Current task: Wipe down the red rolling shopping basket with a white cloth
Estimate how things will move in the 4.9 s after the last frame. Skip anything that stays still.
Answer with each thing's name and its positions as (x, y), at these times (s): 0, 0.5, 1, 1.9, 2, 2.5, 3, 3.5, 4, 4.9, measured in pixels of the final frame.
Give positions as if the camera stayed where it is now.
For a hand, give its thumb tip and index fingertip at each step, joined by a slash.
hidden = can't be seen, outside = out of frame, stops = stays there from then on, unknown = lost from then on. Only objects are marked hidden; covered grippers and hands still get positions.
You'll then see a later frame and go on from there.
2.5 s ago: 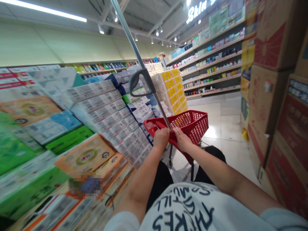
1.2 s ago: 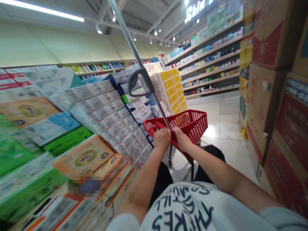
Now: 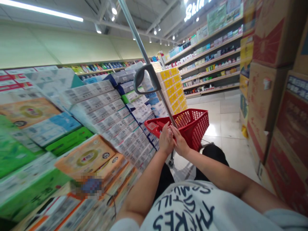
white cloth: (171, 130) (179, 119) (177, 125) (176, 125) (177, 126) (174, 121) (173, 123) (174, 128) (175, 130) (175, 134)
left hand: (170, 131)/(169, 123) (173, 132)/(173, 133) (174, 132)/(172, 133) (173, 132)/(172, 134) (172, 132)/(172, 134) (173, 132)/(172, 133) (171, 131)/(171, 133) (169, 131)/(170, 132) stops
right hand: (171, 138)/(169, 127) (178, 120)/(177, 115) (178, 126)/(178, 121) (181, 127)/(176, 117) (181, 127)/(176, 117) (177, 124)/(170, 117) (177, 125)/(171, 119) (177, 131)/(172, 126) (179, 134)/(173, 128) (180, 138)/(174, 131)

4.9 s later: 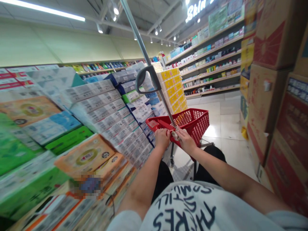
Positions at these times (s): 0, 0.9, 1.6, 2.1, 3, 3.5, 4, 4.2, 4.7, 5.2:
white cloth: (175, 135) (173, 135) (174, 132) (171, 126) (168, 122) (174, 129) (174, 134) (173, 133) (172, 137) (175, 143)
right hand: (180, 139)/(174, 131) (178, 138)/(172, 131) (178, 135)/(173, 127) (175, 128)/(172, 119) (173, 123)/(170, 114) (178, 131)/(174, 124) (179, 138)/(175, 129) (176, 137)/(173, 129) (176, 141)/(171, 135) (180, 144)/(174, 141)

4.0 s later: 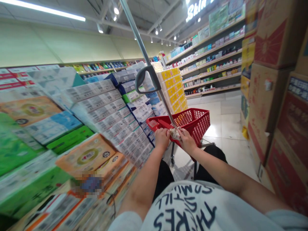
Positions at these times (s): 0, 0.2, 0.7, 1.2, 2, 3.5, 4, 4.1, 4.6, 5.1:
white cloth: (175, 133) (173, 133) (173, 136) (176, 143) (176, 139) (179, 137) (175, 133) (174, 132) (174, 141) (181, 147)
right hand: (180, 137)/(176, 128) (177, 137)/(173, 128) (176, 140)/(171, 135) (180, 144)/(175, 141) (181, 140)/(177, 135) (183, 136)/(178, 129) (179, 133)/(174, 126) (178, 133)/(173, 125) (180, 142)/(175, 136) (181, 145)/(178, 143)

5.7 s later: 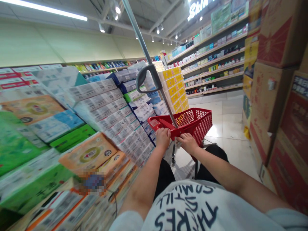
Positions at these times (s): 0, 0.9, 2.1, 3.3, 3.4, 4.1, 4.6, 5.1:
white cloth: (177, 142) (177, 141) (179, 143) (181, 141) (178, 135) (177, 138) (176, 136) (175, 134)
left hand: (169, 130)/(170, 132) (169, 130)/(169, 131) (170, 140)/(169, 130) stops
right hand: (182, 144)/(178, 140) (181, 141)/(177, 138) (182, 142)/(179, 139) (183, 139)/(181, 137) (182, 136)/(179, 132) (180, 134)/(176, 132) (179, 133)/(175, 130) (178, 132)/(175, 129)

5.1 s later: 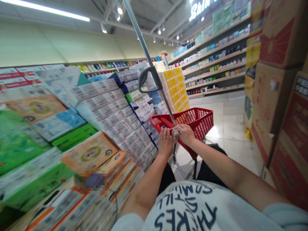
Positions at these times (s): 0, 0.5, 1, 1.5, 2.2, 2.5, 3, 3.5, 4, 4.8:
white cloth: (175, 134) (176, 132) (177, 133) (179, 135) (180, 131) (180, 128) (177, 129) (177, 130) (172, 131) (170, 135)
red rolling shopping basket: (188, 127) (187, 127) (187, 127) (188, 127) (188, 127) (188, 127) (187, 127) (181, 129) (176, 129) (177, 131)
left hand: (171, 138)/(169, 129) (171, 138)/(169, 129) (171, 138)/(169, 129) (171, 138)/(169, 129) (171, 138)/(169, 129) (171, 138)/(170, 129) (170, 138)/(169, 130) (170, 129)/(169, 131) (162, 131)/(163, 133) (157, 131)/(159, 134)
right hand: (179, 132)/(175, 129) (179, 130)/(176, 128) (182, 131)/(178, 129) (183, 132)/(180, 129) (184, 131)/(181, 128) (183, 128)/(180, 125) (181, 128)/(177, 123) (177, 129)/(175, 124) (174, 129)/(171, 129) (166, 129)/(167, 131)

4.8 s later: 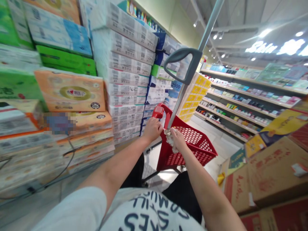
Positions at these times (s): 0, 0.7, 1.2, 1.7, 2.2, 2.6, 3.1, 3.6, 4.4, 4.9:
white cloth: (170, 138) (170, 138) (170, 138) (171, 141) (173, 142) (173, 142) (174, 140) (175, 144) (177, 145) (178, 143)
left hand: (161, 125)/(160, 128) (162, 128)/(160, 131) (164, 131)/(166, 130) stops

